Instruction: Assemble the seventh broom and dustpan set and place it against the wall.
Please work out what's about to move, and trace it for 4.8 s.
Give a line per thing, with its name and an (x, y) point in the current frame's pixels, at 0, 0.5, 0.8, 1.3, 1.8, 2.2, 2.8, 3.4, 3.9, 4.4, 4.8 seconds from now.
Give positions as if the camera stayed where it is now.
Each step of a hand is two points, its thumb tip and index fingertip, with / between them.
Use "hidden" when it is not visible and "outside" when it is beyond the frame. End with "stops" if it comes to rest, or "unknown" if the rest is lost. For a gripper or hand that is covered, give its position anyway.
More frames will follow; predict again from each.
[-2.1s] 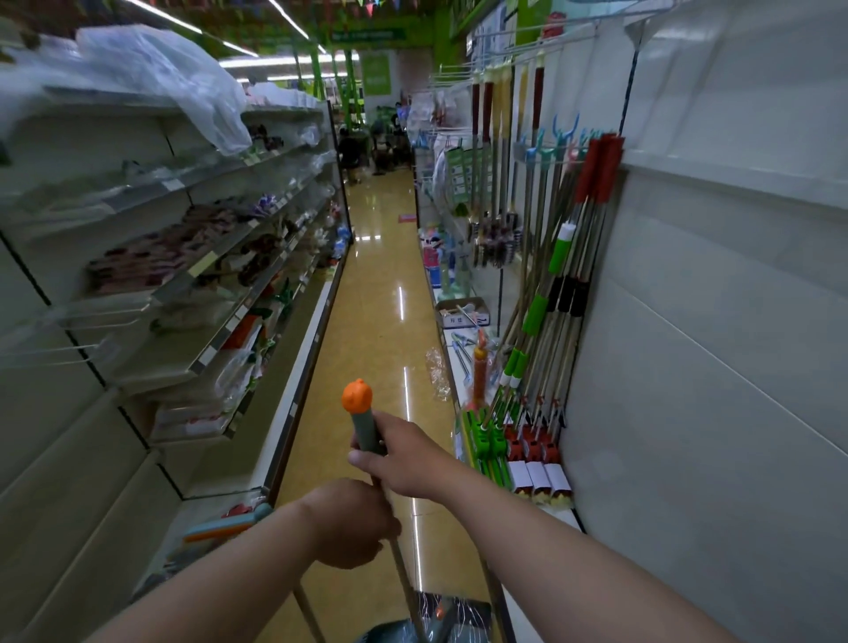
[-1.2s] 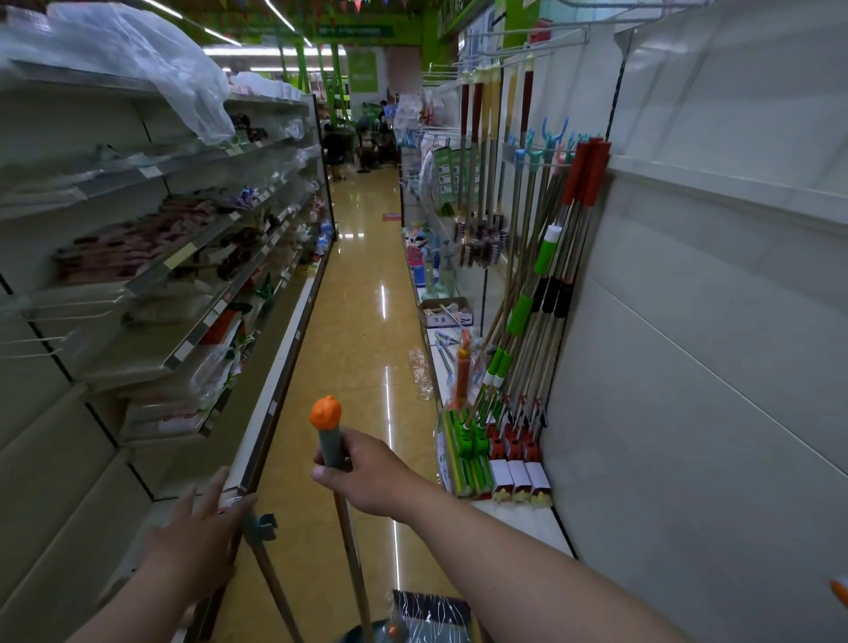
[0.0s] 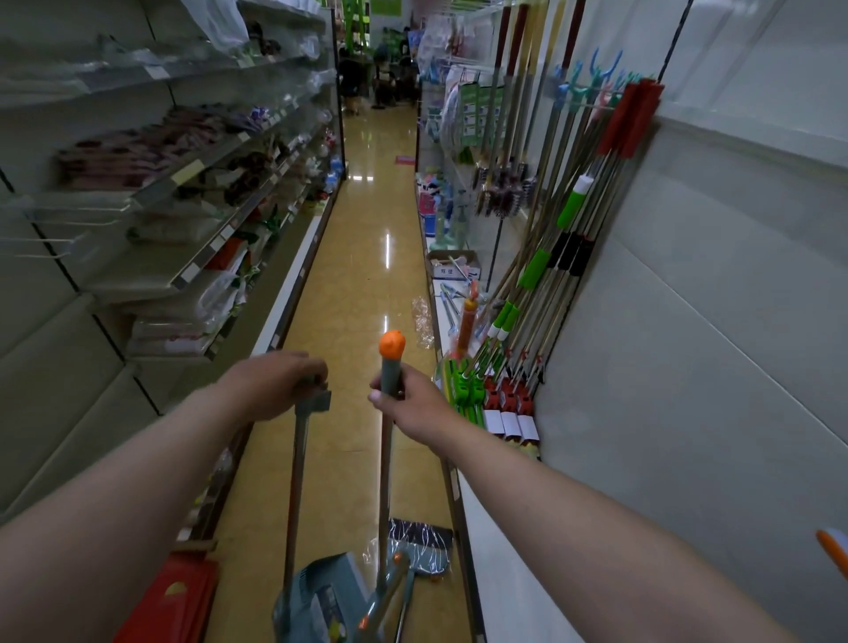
teal broom with orange tip: (386, 477) (398, 458) (409, 431) (439, 396) (442, 384) (433, 374) (451, 347) (469, 348) (489, 343) (486, 360) (503, 370)
teal long-handled dustpan: (294, 510) (333, 514) (387, 504) (456, 478) (464, 450) (478, 440) (517, 478) (542, 459) (549, 438) (553, 444) (546, 446)
left hand: (314, 388)/(321, 383) (348, 372)/(352, 343) (370, 374)/(392, 333) (430, 367)/(424, 350) (456, 364)/(434, 353) (450, 340)/(438, 335) (474, 307)/(462, 298) (503, 296)/(487, 288) (522, 285)/(497, 284) (517, 303)/(495, 294) (552, 319)/(513, 315)
right hand: (369, 389)/(372, 382) (379, 346)/(382, 337) (388, 307)/(388, 290) (415, 269)/(418, 260) (434, 263)/(441, 253) (443, 321)/(439, 307) (434, 366)/(432, 355) (408, 385)/(448, 351) (441, 334)/(471, 323) (445, 350)/(471, 347) (466, 366)/(479, 361)

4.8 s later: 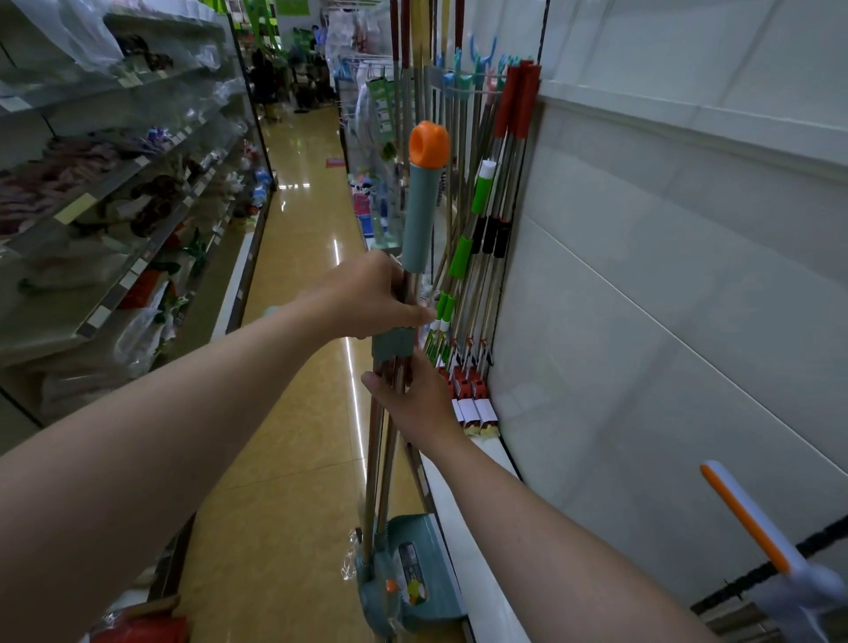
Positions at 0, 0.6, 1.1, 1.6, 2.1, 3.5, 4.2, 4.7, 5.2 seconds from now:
teal broom with orange tip: (400, 371) (496, 408) (603, 424) (653, 451) (644, 453) outside hidden hidden hidden
teal long-handled dustpan: (374, 457) (446, 463) (530, 465) (575, 494) (578, 488) outside outside hidden hidden
left hand: (435, 314)/(398, 315) (524, 344)/(483, 336) (632, 386)/(589, 365) (684, 442)/(644, 427) (681, 442)/(648, 431) outside unknown
right hand: (366, 373)/(382, 364) (466, 401)/(470, 389) (560, 413)/(568, 412) (601, 484)/(613, 476) (657, 634)/(650, 633) outside unknown

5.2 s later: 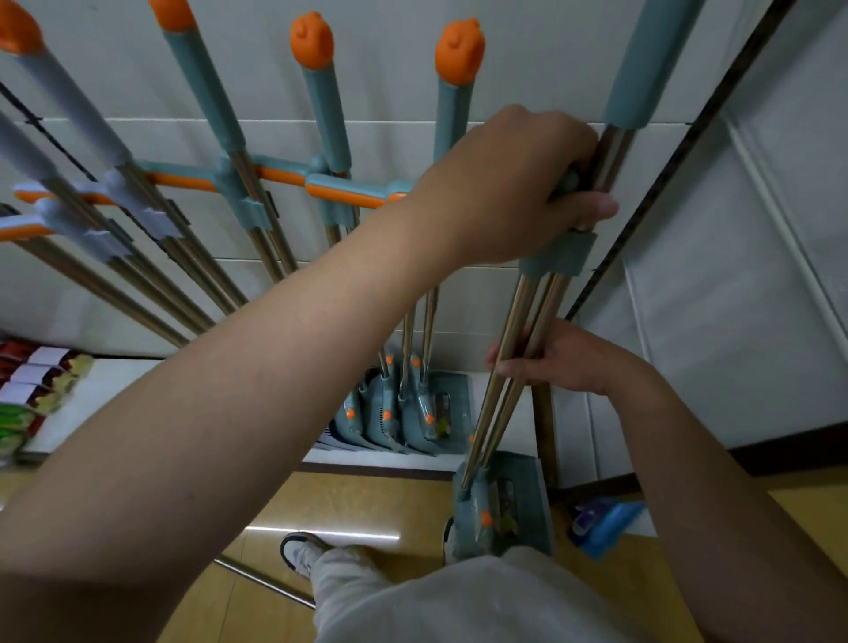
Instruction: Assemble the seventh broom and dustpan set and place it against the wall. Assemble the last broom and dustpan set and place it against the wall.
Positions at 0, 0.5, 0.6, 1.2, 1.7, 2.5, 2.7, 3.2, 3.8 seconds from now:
teal broom with orange tip: (556, 285) (545, 247) (528, 243) (482, 248) (442, 240) (477, 260) (468, 269) (468, 269) hidden
teal long-handled dustpan: (504, 358) (490, 316) (482, 310) (468, 323) (441, 318) (469, 310) (464, 327) (464, 327) hidden
left hand: (614, 195)/(567, 190) (581, 185)/(551, 169) (565, 186)/(537, 170) (513, 224)/(498, 201) (462, 222)/(449, 192) (380, 258)/(387, 236) (324, 305)/(325, 279) (108, 466)/(106, 452) outside
right hand: (495, 364)/(487, 357) (480, 315)/(477, 305) (472, 310)/(469, 300) (457, 339)/(452, 333) (437, 331)/(435, 329) (430, 381)/(429, 390) (389, 391)/(384, 396) (188, 445)/(188, 443) (60, 552)/(59, 549)

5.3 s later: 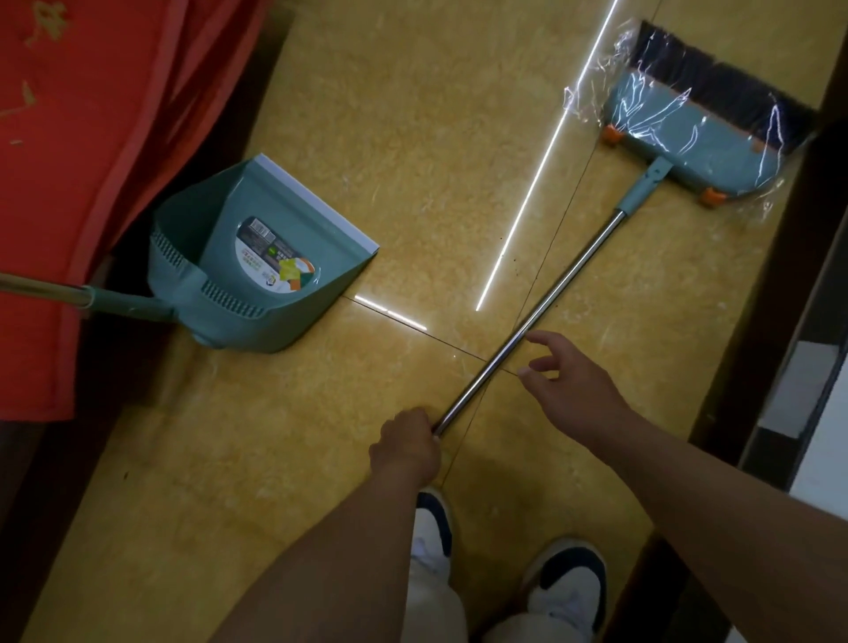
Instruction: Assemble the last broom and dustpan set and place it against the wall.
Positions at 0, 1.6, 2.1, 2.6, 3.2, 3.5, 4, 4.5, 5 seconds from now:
teal long-handled dustpan: (166, 305) (166, 305) (166, 305) (166, 305) outside outside outside hidden hidden

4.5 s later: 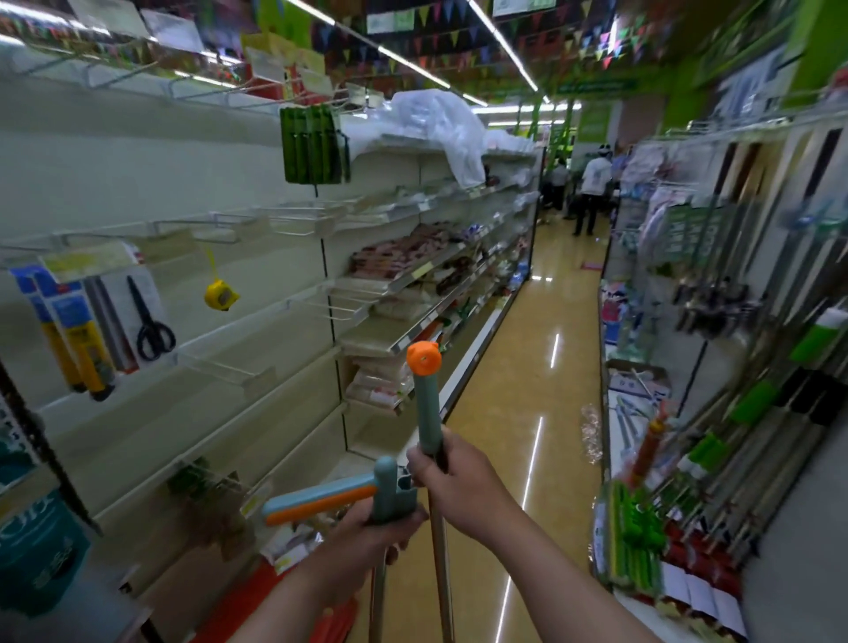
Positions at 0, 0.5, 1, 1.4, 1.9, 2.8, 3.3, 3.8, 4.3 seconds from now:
teal broom with orange tip: (437, 524) (469, 507) (482, 505) (473, 522) (459, 493) (474, 487) (465, 477) (484, 486) (547, 487)
teal long-handled dustpan: (379, 563) (418, 541) (429, 538) (421, 588) (412, 578) (425, 577) (424, 594) (453, 582) (511, 574)
left hand: (427, 519)/(424, 511) (458, 507)/(475, 513) (469, 486)/(483, 478) (473, 466)/(487, 460) (461, 435)/(476, 412) (476, 427)/(491, 403) (482, 432)/(486, 429) (522, 432)/(509, 452) (585, 438)/(578, 439)
right hand: (407, 446)/(414, 455) (441, 422)/(441, 426) (452, 407)/(457, 408) (455, 402)/(453, 407) (452, 534)/(456, 478) (467, 556)/(463, 538) (456, 549)/(455, 521) (475, 563)/(467, 525) (530, 548)/(534, 541)

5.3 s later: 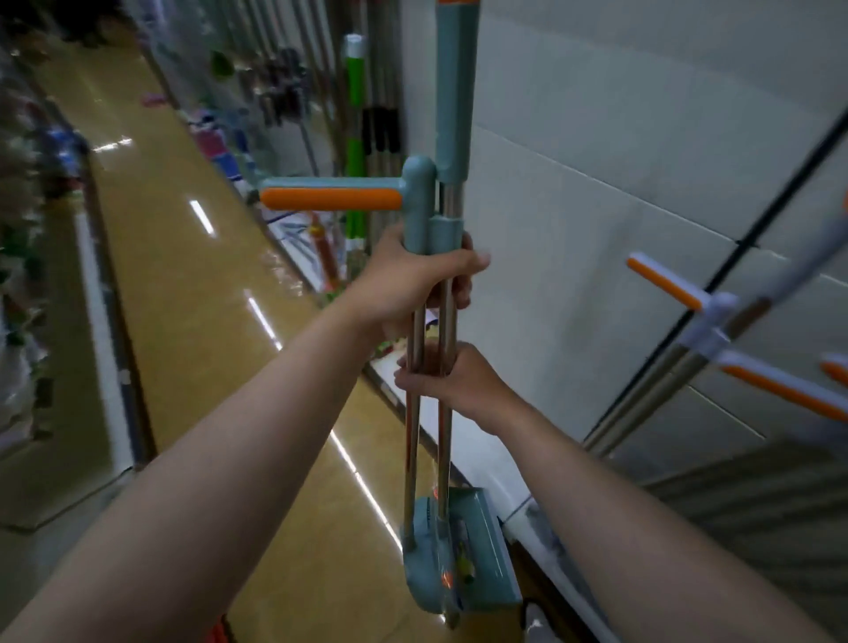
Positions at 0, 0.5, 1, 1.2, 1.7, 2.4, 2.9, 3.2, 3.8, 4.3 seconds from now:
teal broom with orange tip: (448, 312) (715, 438) outside outside hidden hidden hidden hidden outside outside
teal long-handled dustpan: (413, 398) (606, 507) outside outside outside outside outside outside outside outside
left hand: (489, 269)/(472, 263) (812, 426)/(798, 413) outside outside unknown
right hand: (403, 382)/(407, 370) (593, 465)/(598, 461) (807, 626)/(813, 625) outside outside outside outside outside outside outside

